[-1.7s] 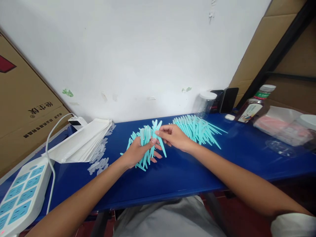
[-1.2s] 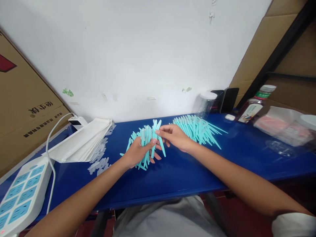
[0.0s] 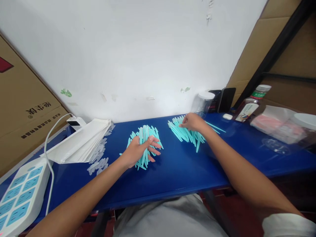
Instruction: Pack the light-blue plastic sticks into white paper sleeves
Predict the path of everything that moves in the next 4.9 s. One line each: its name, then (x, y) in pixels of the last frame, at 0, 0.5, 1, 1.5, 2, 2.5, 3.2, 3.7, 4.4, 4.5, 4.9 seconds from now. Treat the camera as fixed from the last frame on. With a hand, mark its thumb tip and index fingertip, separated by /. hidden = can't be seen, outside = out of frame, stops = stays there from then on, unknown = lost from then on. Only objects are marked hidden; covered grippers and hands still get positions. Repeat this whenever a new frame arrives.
small bunch of light-blue plastic sticks: hidden hidden (155, 141) (155, 136) (155, 137) (177, 135) hidden hidden hidden hidden hidden
left hand: (157, 135)/(159, 142) (157, 137)/(160, 144) (161, 142)/(163, 149) (155, 136)/(160, 144) (155, 136)/(161, 145) (158, 138)/(162, 148) (158, 138)/(162, 149) (160, 142)/(163, 149) (161, 146)/(165, 152) (161, 146)/(166, 152) (159, 142)/(165, 149)
right hand: (180, 127)/(184, 126) (167, 127)/(169, 129) (156, 133)/(159, 136) (161, 128)/(160, 128) (159, 128)/(161, 128) (176, 126)/(182, 128) (180, 119)/(181, 118) (156, 135)/(156, 137) (157, 140)/(157, 139) (158, 139)/(158, 138) (158, 131)/(160, 135)

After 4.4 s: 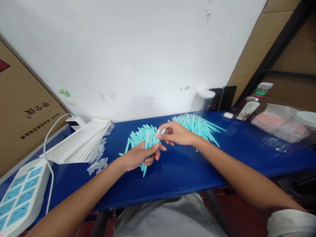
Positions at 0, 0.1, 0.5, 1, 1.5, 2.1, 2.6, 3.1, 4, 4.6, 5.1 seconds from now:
small bunch of light-blue plastic sticks: (156, 139) (156, 139) (157, 139) (183, 132) (178, 129) hidden hidden hidden hidden hidden hidden
small bunch of light-blue plastic sticks: hidden hidden hidden hidden hidden hidden (157, 142) (155, 139) (182, 131) hidden hidden
left hand: (160, 146)/(165, 151) (160, 146)/(166, 152) (159, 141)/(164, 149) (160, 143)/(165, 152) (161, 144)/(166, 153) (163, 148)/(169, 155) (159, 141)/(165, 149) (157, 140)/(162, 148) (158, 140)/(164, 149) (162, 143)/(169, 156) (161, 146)/(171, 156)
right hand: (156, 140)/(156, 139) (157, 139)/(157, 138) (157, 131)/(160, 135) (184, 122)/(189, 125) (181, 117)/(182, 116) (153, 145)/(154, 144) (159, 129)/(160, 131) (160, 133)/(160, 131) (183, 120)/(184, 122) (168, 122)/(165, 123) (155, 141)/(151, 142)

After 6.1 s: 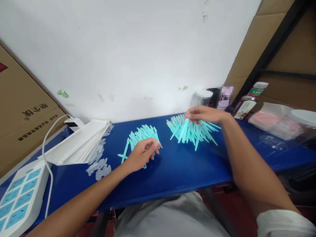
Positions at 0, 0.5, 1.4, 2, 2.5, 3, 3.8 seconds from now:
few light-blue plastic sticks: hidden hidden (153, 129) (155, 129) (154, 130) (157, 132) (158, 118)
left hand: (159, 143)/(161, 149) (140, 131)/(138, 131) (111, 127)/(106, 129) (116, 135)/(111, 136) (125, 128)/(123, 130) unknown
right hand: (184, 118)/(186, 122) (174, 114)/(175, 117) (160, 138)/(163, 138) (161, 135)/(167, 139) (163, 135)/(166, 138) (164, 134)/(166, 138) (165, 124)/(168, 123)

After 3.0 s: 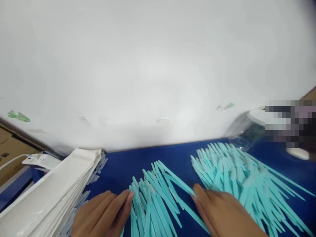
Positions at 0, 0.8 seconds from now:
few light-blue plastic sticks: (180, 188) (185, 168)
right hand: (195, 199)/(200, 211) (202, 189)/(202, 176)

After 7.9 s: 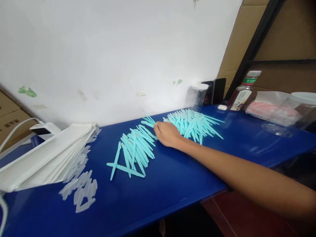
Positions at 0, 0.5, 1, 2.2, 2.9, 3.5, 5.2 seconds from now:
light-blue plastic stick: hidden hidden hidden (147, 114) (143, 117) (143, 120) (153, 129)
small clear plastic cap: hidden hidden hidden hidden hidden (127, 123) (121, 125)
right hand: (155, 125)/(157, 133) (152, 127)/(158, 132) (146, 124)/(150, 129) (157, 114)/(154, 114) (151, 116)/(153, 123) (160, 109)/(160, 125) (157, 134)/(161, 135)

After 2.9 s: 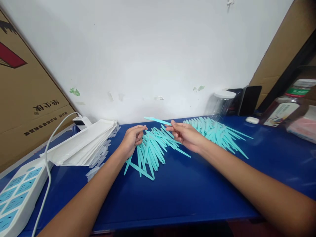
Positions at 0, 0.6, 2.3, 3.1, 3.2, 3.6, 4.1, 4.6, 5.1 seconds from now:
light-blue plastic stick: (159, 121) (160, 125) (167, 133) (163, 129) (163, 129) (162, 128) (161, 131) hidden hidden
small clear plastic cap: hidden (145, 126) (138, 126) (148, 126) (149, 127) (150, 126) (152, 131) hidden hidden
left hand: (147, 127)/(146, 130) (134, 131)/(142, 134) (141, 123)/(143, 125) (147, 124)/(147, 124) (149, 125)/(147, 125) (150, 125)/(148, 125) (155, 130)/(152, 129) (131, 130)/(129, 129) (114, 137)/(114, 135)
right hand: (167, 122)/(168, 128) (177, 118)/(175, 132) (170, 139)/(174, 140) (170, 130)/(172, 133) (170, 129)/(172, 132) (171, 127)/(174, 130) (168, 131)/(171, 133) (201, 120)/(203, 121) (170, 134)/(174, 134)

